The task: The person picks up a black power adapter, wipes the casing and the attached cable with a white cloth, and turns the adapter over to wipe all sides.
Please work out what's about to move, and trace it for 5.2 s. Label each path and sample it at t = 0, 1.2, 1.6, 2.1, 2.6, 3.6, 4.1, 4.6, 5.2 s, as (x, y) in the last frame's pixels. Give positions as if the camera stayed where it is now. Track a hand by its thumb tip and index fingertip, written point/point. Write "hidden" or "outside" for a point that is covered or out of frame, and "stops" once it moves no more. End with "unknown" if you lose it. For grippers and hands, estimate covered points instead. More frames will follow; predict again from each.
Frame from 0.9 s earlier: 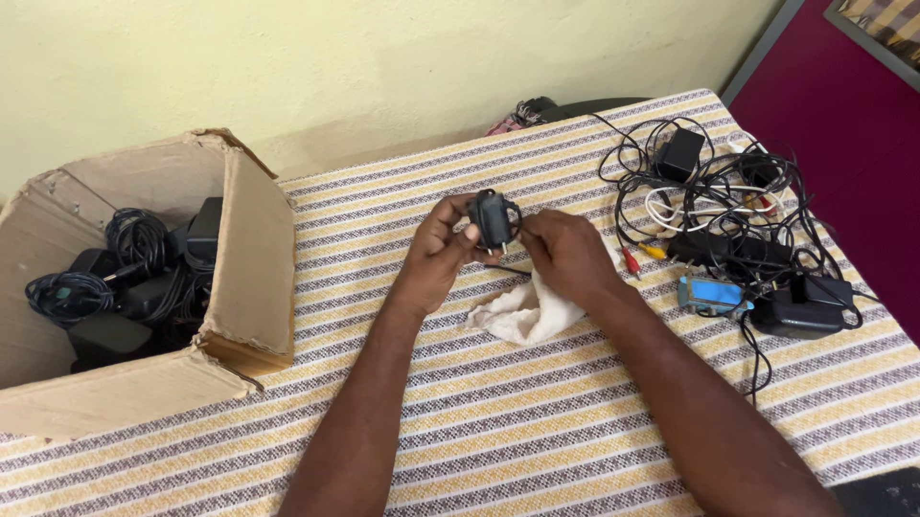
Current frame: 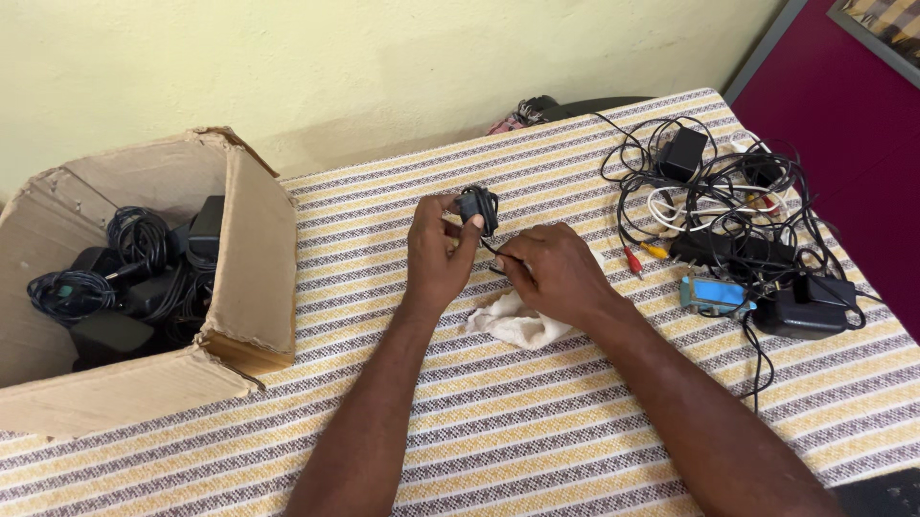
black power adapter with wrapped cable: (477, 210) (520, 255) (512, 255) (441, 207) (483, 243) (484, 217) (485, 216) (486, 221) (494, 221)
white cloth: (526, 320) (542, 311) (545, 307) (552, 302) (542, 310) stops
left hand: (479, 219)/(460, 199) (524, 280)/(523, 233) (521, 282)/(528, 224) (439, 224)/(427, 173) (469, 250)/(481, 205) (462, 210)/(469, 195) (470, 215)/(478, 191) (467, 208)/(485, 202) (476, 213)/(488, 203)
right hand: (504, 266)/(504, 260) (534, 228)/(532, 221) (531, 234)/(529, 230) (555, 231)/(545, 232) (551, 211)/(571, 160) (514, 245)/(502, 229) (515, 247)/(509, 240) (510, 252)/(512, 247) (515, 239)/(514, 233)

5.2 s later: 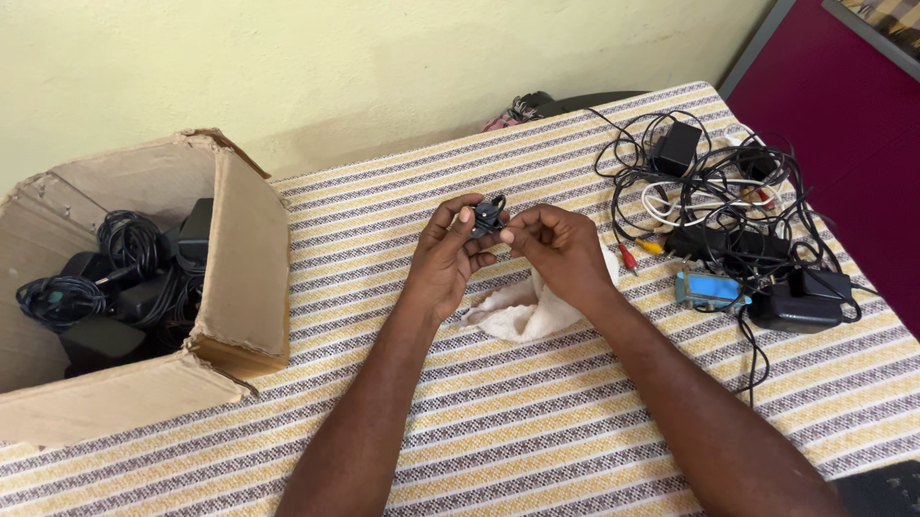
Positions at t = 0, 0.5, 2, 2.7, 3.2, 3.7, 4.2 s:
black power adapter with wrapped cable: (487, 218) (490, 221) (492, 240) (485, 230) (489, 236) (491, 242) (495, 242)
left hand: (469, 211)/(480, 200) (473, 218)/(481, 203) (497, 235)/(498, 225) (466, 210)/(486, 210) (468, 211)/(495, 229) (476, 215)/(499, 229) (485, 219)/(505, 229)
right hand: (509, 237)/(507, 230) (514, 233)/(514, 226) (519, 240)/(516, 236) (533, 217)/(523, 202) (505, 247)/(499, 214) (513, 247)/(506, 222) (512, 252)/(505, 224)

